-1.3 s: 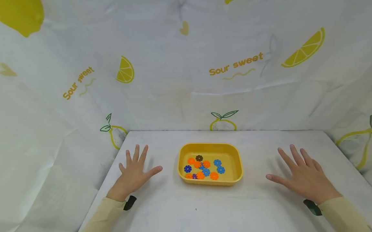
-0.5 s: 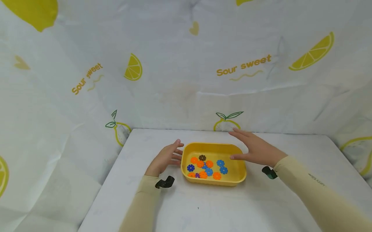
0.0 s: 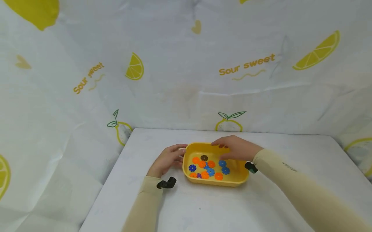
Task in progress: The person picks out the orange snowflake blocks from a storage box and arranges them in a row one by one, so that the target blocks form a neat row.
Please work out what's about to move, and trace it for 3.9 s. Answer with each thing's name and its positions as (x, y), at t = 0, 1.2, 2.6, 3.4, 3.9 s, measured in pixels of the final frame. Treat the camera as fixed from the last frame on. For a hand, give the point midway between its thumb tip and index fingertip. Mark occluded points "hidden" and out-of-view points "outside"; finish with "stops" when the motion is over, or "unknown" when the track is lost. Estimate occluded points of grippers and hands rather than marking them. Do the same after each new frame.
orange snowflake block: (211, 164) (210, 164) (223, 154) (255, 156) (259, 163)
right hand: (219, 154) (213, 167) (226, 157) (259, 158) (261, 165)

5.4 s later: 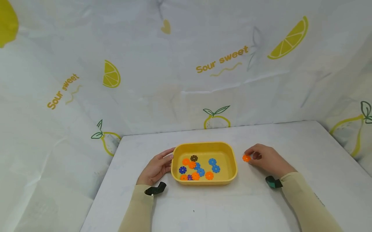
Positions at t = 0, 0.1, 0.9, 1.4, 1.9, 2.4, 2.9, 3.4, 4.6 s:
orange snowflake block: (209, 175) (209, 175) (209, 175) (209, 175) (209, 175) (206, 174) (205, 169) (208, 159) (243, 152)
right hand: (251, 159) (251, 159) (218, 149) (208, 170) (210, 177) (209, 175) (209, 172) (211, 164) (247, 153)

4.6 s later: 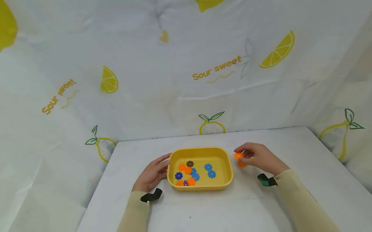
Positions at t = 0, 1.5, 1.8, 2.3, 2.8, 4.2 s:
orange snowflake block: (238, 156) (250, 161) stops
right hand: (242, 158) (253, 163) (252, 163) (252, 163) (248, 159) (191, 181)

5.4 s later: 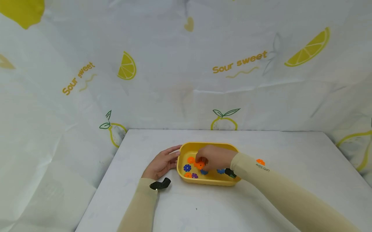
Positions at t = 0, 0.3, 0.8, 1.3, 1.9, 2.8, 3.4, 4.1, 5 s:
orange snowflake block: (200, 166) (206, 159) (228, 151) (256, 151) (270, 159) stops
right hand: (203, 168) (209, 162) (233, 153) (260, 153) (274, 161) stops

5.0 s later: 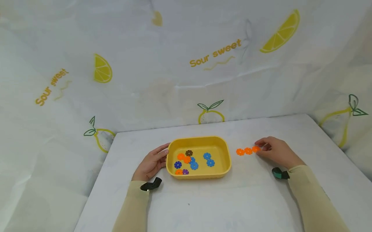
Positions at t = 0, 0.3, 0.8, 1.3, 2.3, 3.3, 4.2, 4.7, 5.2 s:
orange snowflake block: (179, 172) (179, 172) (179, 172) (179, 172) (178, 172) (176, 165) (191, 147) (224, 137) (255, 139)
right hand: (261, 149) (250, 142) (206, 143) (181, 169) (181, 172) (178, 168) (195, 150) (228, 139) (258, 141)

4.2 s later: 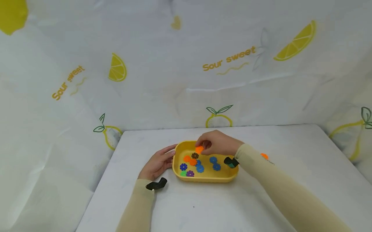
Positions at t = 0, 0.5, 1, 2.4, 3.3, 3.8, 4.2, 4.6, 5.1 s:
orange snowflake block: (199, 149) (231, 141) (262, 145) (273, 154) stops
right hand: (203, 152) (236, 143) (265, 147) (276, 155) (276, 156) (265, 149) (229, 144) (204, 152) (195, 164)

